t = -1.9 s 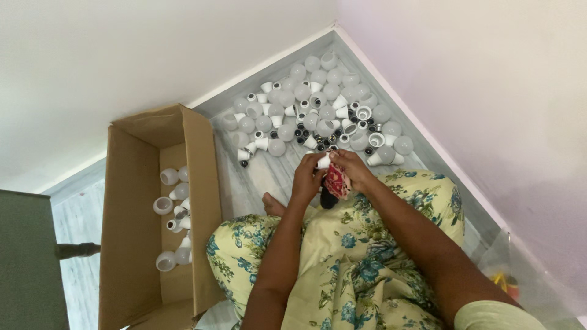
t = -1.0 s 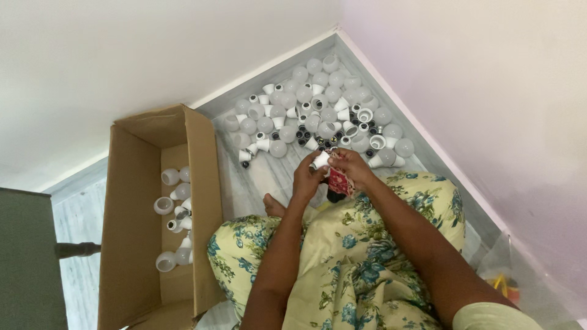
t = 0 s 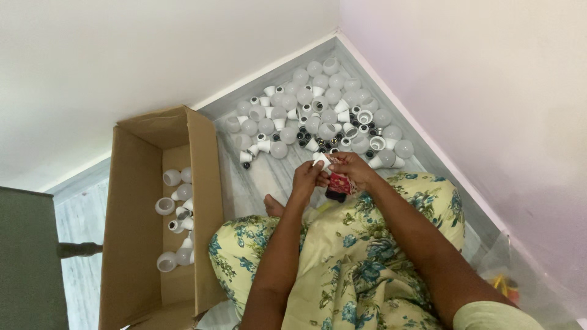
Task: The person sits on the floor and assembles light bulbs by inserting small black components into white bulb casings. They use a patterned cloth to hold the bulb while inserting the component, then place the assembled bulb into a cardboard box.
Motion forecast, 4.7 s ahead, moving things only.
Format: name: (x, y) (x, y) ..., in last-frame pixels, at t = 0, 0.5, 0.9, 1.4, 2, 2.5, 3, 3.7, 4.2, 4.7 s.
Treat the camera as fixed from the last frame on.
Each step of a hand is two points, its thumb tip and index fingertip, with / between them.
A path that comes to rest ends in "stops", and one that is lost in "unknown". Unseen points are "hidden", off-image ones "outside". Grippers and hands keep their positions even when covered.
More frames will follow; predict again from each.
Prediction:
left hand: (323, 163)/(323, 163) (332, 174)/(329, 154) (316, 159)/(323, 165) (324, 164)/(325, 163) (326, 162)/(322, 162) (327, 164)/(317, 164) (327, 163)/(318, 164) (330, 167)/(318, 151) stops

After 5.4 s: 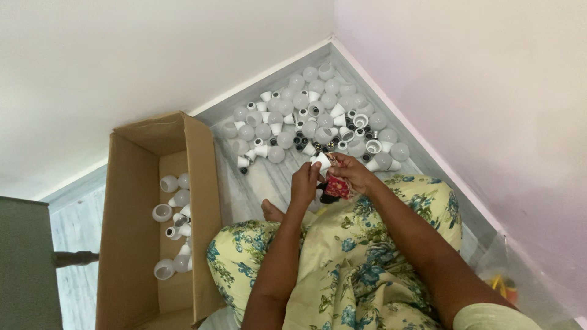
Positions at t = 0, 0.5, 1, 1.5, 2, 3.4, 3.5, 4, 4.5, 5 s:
red patterned cloth: (336, 187) (335, 185) (335, 165) (324, 180) (326, 186) (333, 194) (333, 193) (331, 179) (333, 188) (321, 173)
white bulb casing: (321, 162) (322, 171) (318, 170) (317, 169) (318, 168) (327, 165) (325, 166) (322, 169) (316, 163) (317, 178)
left hand: (321, 166)/(317, 165) (323, 169)/(319, 164) (313, 167)/(312, 168) (316, 169)/(318, 169) (319, 171)/(322, 170) (319, 168)/(323, 166) (320, 168)/(323, 165) (320, 168)/(325, 165) (309, 163)/(315, 162) (314, 171)/(317, 170)
right hand: (331, 168)/(325, 159) (330, 164)/(326, 155) (337, 158)/(334, 150) (323, 176)/(324, 164) (320, 178)/(323, 168) (326, 172)/(324, 169) (324, 174)/(324, 170) (322, 178)/(325, 173) (329, 160)/(328, 163) (317, 189)/(322, 160)

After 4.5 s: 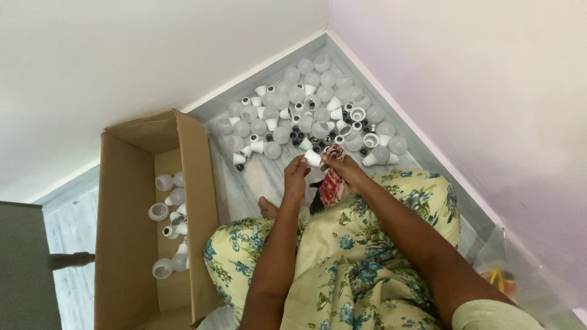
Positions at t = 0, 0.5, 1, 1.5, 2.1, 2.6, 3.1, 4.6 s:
red patterned cloth: (330, 184) (317, 169) (325, 170) (329, 187) (336, 187) (329, 193) (328, 194) (330, 186)
white bulb casing: (313, 159) (314, 174) (319, 168) (322, 167) (322, 166) (321, 162) (321, 162) (314, 157)
left hand: (305, 159)/(311, 157) (311, 167)/(314, 166) (319, 167)/(323, 163) (317, 164)/(323, 166) (315, 163)/(318, 162) (315, 163)/(320, 165) (314, 163)/(321, 164) (318, 166)/(317, 160)
right hand: (325, 156)/(324, 158) (314, 185)/(318, 156) (324, 181)/(325, 158) (318, 177)/(319, 163) (328, 159)/(327, 152) (317, 171)/(317, 161) (316, 174)/(317, 154) (326, 160)/(324, 163)

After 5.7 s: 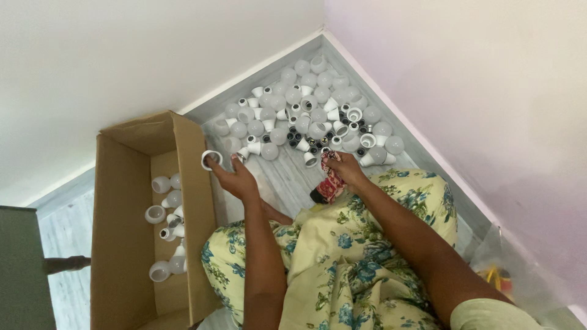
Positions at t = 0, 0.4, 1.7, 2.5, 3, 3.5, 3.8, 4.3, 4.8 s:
red patterned cloth: (329, 183) (330, 184) (312, 183) (319, 167) (317, 182) (322, 183) (319, 163) (319, 179) (323, 178)
white bulb casing: (211, 160) (192, 180) hidden hidden hidden hidden hidden hidden hidden
white bulb casing: (310, 159) (310, 159) (298, 162) (303, 154) (308, 155) stops
left hand: (234, 157)/(207, 157) (218, 162)/(189, 180) (292, 150)/(293, 149) (305, 163)/(305, 149) (304, 156)/(308, 153) (312, 163)/(312, 149) (305, 157)/(309, 156) (309, 162)/(310, 149) (311, 163)/(310, 149)
right hand: (325, 160)/(323, 160) (327, 160)/(324, 156) (305, 164)/(302, 162) (325, 158)/(320, 148) (313, 163)/(313, 154) (317, 163)/(314, 161) (312, 169)/(311, 159) (317, 159)/(312, 159) (321, 156)/(315, 159)

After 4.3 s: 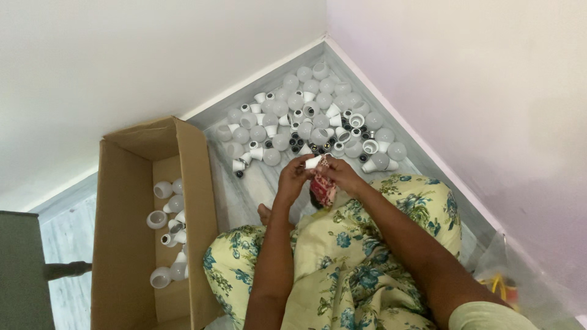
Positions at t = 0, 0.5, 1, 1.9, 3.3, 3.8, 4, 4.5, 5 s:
left hand: (312, 171)/(313, 158) (313, 172)/(312, 158) (315, 173)/(315, 155) (308, 165)/(311, 168) (315, 177)/(315, 159) (307, 163)/(312, 175) (317, 172)/(314, 161) (306, 162)/(315, 175) (308, 163)/(310, 170)

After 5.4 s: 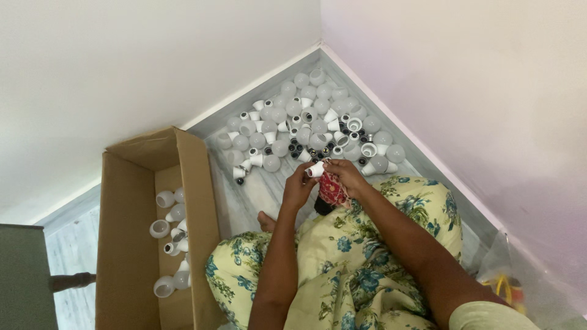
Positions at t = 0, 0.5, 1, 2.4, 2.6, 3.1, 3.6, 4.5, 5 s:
left hand: (318, 178)/(311, 166) (315, 175)/(309, 169) (306, 167)/(310, 176) (310, 167)/(313, 174) (316, 174)/(310, 164) (316, 179)/(310, 170) (315, 178)/(310, 160) (311, 169)/(312, 173) (314, 174)/(309, 173)
right hand: (325, 166)/(319, 167) (324, 168)/(319, 167) (320, 173)/(314, 167) (320, 170)/(313, 165) (322, 167)/(316, 168) (318, 177)/(312, 168) (321, 171)/(314, 168) (320, 172)/(313, 165) (318, 175)/(313, 168)

